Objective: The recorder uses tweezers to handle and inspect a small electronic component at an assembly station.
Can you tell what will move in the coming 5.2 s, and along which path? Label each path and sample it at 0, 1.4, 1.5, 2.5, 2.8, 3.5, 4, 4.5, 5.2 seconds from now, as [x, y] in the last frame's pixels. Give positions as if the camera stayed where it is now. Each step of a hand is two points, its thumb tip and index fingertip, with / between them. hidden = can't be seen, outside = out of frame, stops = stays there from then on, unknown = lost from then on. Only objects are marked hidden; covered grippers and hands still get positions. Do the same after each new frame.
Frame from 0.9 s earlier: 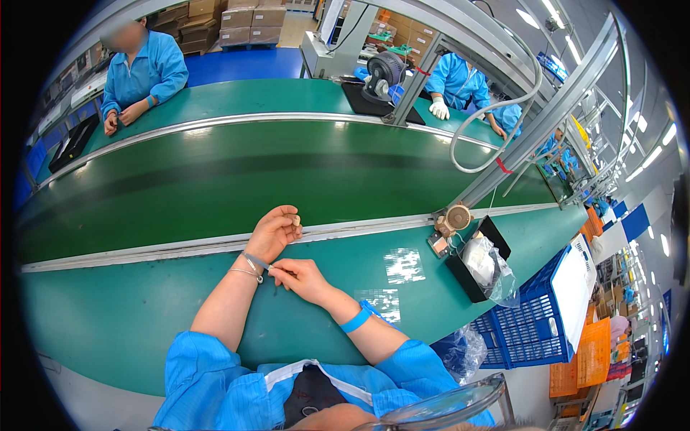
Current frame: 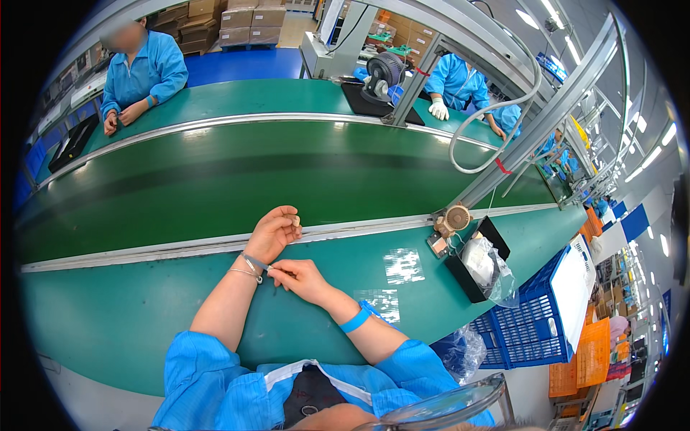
metal tweezers: [267, 267] [266, 271] [266, 270] [266, 270] [285, 249] [292, 250] [287, 256] stops
right hand: [272, 273]/[270, 274] [270, 276]/[270, 275] [272, 276]/[269, 276] [270, 275]/[270, 275] [286, 255]/[279, 255] [288, 252]/[284, 251] [282, 261]/[284, 263] stops

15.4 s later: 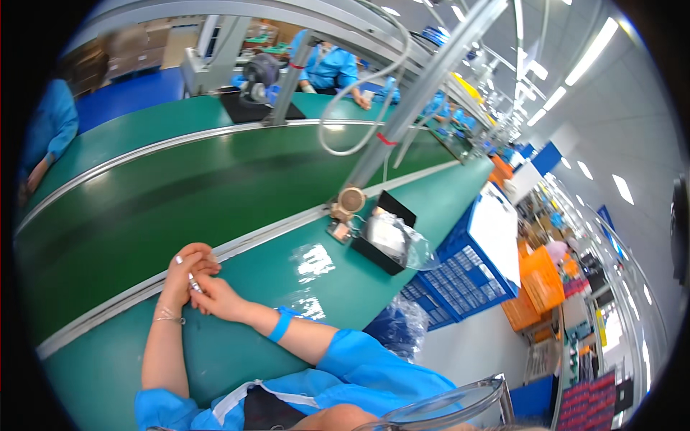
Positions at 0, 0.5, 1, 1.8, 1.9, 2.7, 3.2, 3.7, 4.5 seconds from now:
metal tweezers: [196, 287] [197, 279] [201, 280] [197, 273] [197, 279] [196, 284] [199, 273] stops
left hand: [199, 253]/[206, 250] [189, 239]/[205, 246] [190, 242]/[199, 254] [178, 237]/[188, 247] [180, 237]/[188, 249] [183, 238]/[190, 253] [178, 237]/[187, 252] [182, 237]/[191, 249] [182, 238]/[192, 250]
right hand: [193, 293]/[195, 294] [197, 282]/[194, 289] [197, 277]/[196, 286] [197, 277]/[197, 292] [195, 279]/[197, 295] [193, 285]/[196, 298] [199, 274]/[198, 291] stops

